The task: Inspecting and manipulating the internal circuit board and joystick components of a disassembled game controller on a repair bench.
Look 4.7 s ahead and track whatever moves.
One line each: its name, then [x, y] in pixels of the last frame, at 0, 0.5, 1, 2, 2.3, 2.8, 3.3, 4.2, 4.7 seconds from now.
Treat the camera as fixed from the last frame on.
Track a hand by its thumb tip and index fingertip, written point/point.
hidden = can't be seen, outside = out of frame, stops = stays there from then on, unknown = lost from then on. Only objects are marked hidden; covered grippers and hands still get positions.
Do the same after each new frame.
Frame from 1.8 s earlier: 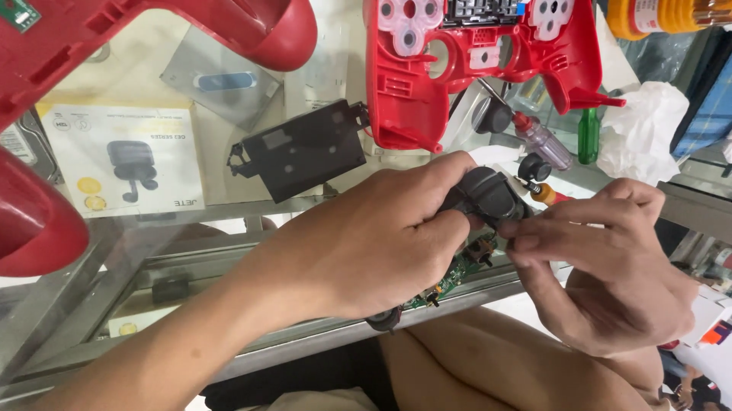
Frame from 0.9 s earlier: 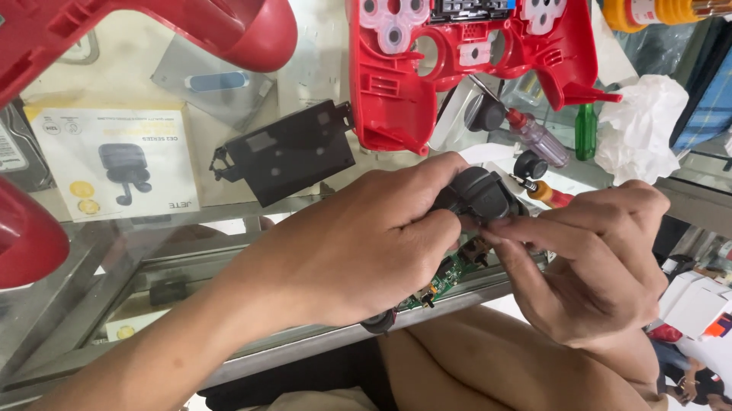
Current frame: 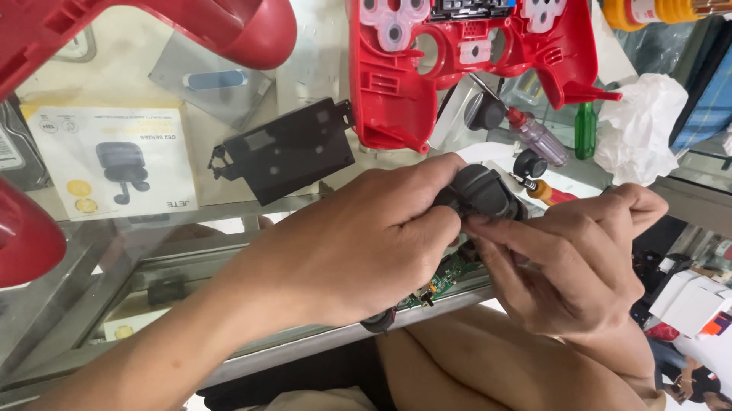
left hand: [438, 216]/[426, 234] [440, 213]/[426, 234] [438, 216]/[429, 240] [438, 216]/[409, 231] [441, 214]/[412, 234] [449, 224]/[459, 222] [456, 225]/[467, 229] [443, 224]/[440, 233] [446, 221]/[445, 237]
right hand: [479, 230]/[491, 224] [482, 226]/[487, 218] [483, 223]/[498, 216] [484, 220]/[490, 221] [479, 233]/[491, 222] [478, 229]/[498, 225] [472, 228]/[499, 226] [473, 223]/[497, 216] [483, 227]/[503, 214]

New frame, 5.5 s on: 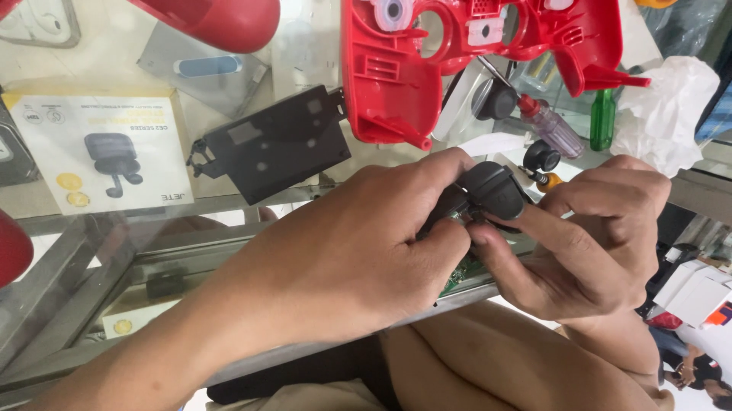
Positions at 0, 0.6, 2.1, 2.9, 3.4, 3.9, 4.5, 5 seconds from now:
small black rubber pad: hidden hidden hidden [514, 229] [522, 246] [567, 251] [602, 253] [612, 269]
left hand: [453, 226]/[437, 242] [462, 222]/[456, 231] [489, 223]/[511, 201] [482, 221]/[506, 197] [479, 223]/[508, 208] [473, 222]/[497, 226] [479, 228]/[481, 245] [479, 232]/[480, 249]
right hand: [481, 225]/[508, 208] [601, 234]/[598, 191] [476, 239]/[508, 216] [539, 236]/[534, 212] [540, 244]/[536, 227] [583, 243]/[560, 226] [608, 244]/[581, 238] [618, 260]/[585, 257]

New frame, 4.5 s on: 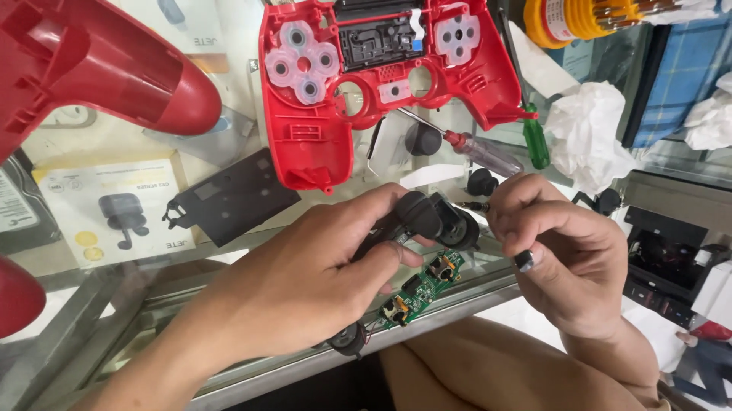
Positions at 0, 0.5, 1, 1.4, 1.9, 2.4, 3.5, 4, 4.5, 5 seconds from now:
black controller inner frame with triggers and circuit board: [400, 231] [402, 232] [406, 239] [408, 237] [416, 240] [418, 240] [417, 219] [422, 218] [420, 219] [428, 217]
small black rubber pad: [524, 260] [528, 274] [463, 282] [474, 266] [463, 268] [452, 269] hidden hidden hidden hidden
left hand: [408, 248]/[417, 263] [411, 252]/[417, 266] [455, 301]/[427, 211] [430, 255]/[431, 234] [435, 267]/[433, 228] [442, 257]/[434, 227] [424, 229]/[400, 251] [421, 227]/[405, 251] [419, 227]/[387, 258] [419, 225]/[396, 257]
right hand: [524, 252]/[508, 249] [527, 266]/[510, 266] [476, 275]/[467, 261] [488, 267]/[476, 247] [485, 265]/[483, 253] [470, 269]/[471, 257] [446, 238]/[452, 229] [445, 236]/[455, 236] [447, 228]/[447, 242] [454, 235]/[473, 255]

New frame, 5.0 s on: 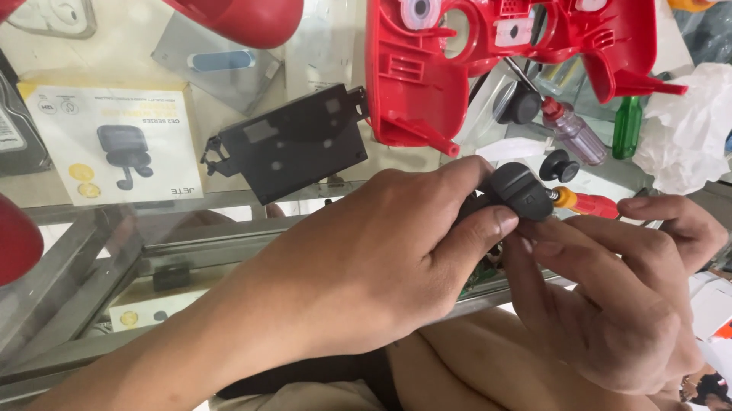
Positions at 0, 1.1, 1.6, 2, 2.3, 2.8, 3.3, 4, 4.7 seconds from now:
black controller inner frame with triggers and circuit board: [498, 202] [481, 221] [482, 218] [486, 220] [491, 223] [495, 217] [498, 216] [497, 216] [509, 213]
small black rubber pad: hidden hidden hidden hidden hidden [532, 240] [609, 278] hidden hidden
left hand: [505, 213]/[463, 245] [496, 247]/[498, 222] [501, 249]/[493, 227] [495, 246]/[500, 223] [507, 247]/[501, 204] [513, 235]/[508, 228] [512, 234]/[501, 223] [502, 231]/[488, 202] [498, 235]/[488, 235]
right hand: [513, 224]/[537, 251] [510, 232]/[535, 242] [526, 223]/[532, 246] [582, 239]/[519, 245] [555, 252]/[548, 243] [540, 244]/[553, 234] [616, 277]/[602, 315] [553, 250]/[554, 246] [553, 229]/[564, 228]

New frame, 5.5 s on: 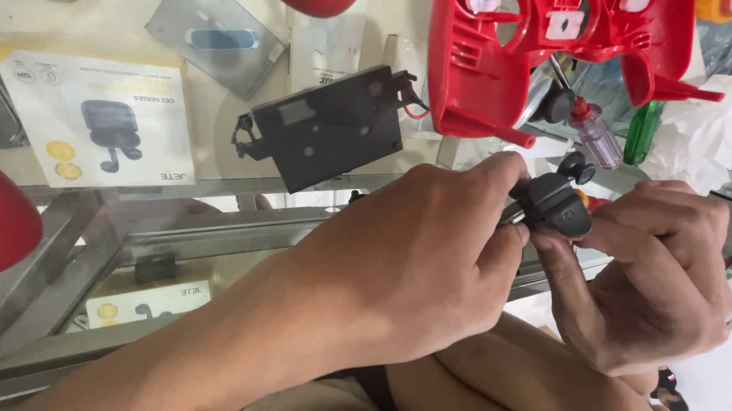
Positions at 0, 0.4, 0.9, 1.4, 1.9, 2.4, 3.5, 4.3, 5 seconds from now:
black controller inner frame with triggers and circuit board: [535, 210] [538, 207] [535, 198] [543, 207] [547, 207] [552, 208] [568, 207] stops
small black rubber pad: hidden hidden hidden [558, 241] [551, 234] hidden hidden hidden [579, 240]
left hand: [517, 233]/[482, 245] [511, 237]/[480, 241] [518, 229]/[478, 235] [522, 234]/[485, 252] [520, 234]/[487, 251] [525, 234]/[492, 240] [529, 238]/[493, 250] [525, 231]/[498, 250] [523, 233]/[490, 250]
right hand: [536, 227]/[571, 227] [536, 231]/[558, 228] [554, 215]/[541, 239] [558, 241]/[579, 245] [556, 237]/[578, 230] [534, 243]/[567, 238] [540, 249]/[582, 252] [602, 252]/[589, 241] [590, 251]/[603, 240]

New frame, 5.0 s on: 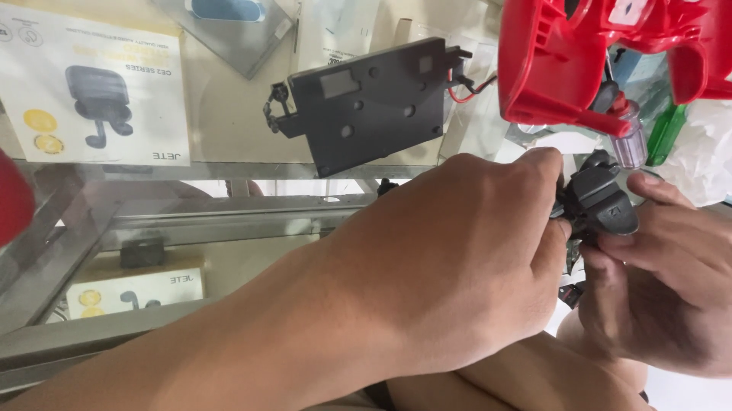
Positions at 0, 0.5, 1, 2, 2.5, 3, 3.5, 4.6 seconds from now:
black controller inner frame with triggers and circuit board: [588, 202] [590, 203] [593, 204] [603, 203] [613, 204] [622, 200] [617, 210] [616, 225]
left hand: [544, 230]/[509, 247] [544, 234]/[507, 246] [554, 235]/[515, 247] [501, 231]/[475, 253] [513, 257]/[502, 252] [536, 259]/[511, 259] [553, 252]/[516, 255] [561, 266]/[519, 265]
right hand: [600, 250]/[612, 240] [600, 253]/[603, 253] [575, 244]/[577, 250] [576, 239]/[589, 235] [568, 237]/[587, 241] [636, 221]/[645, 233] [599, 238]/[604, 237] [588, 224]/[592, 250]

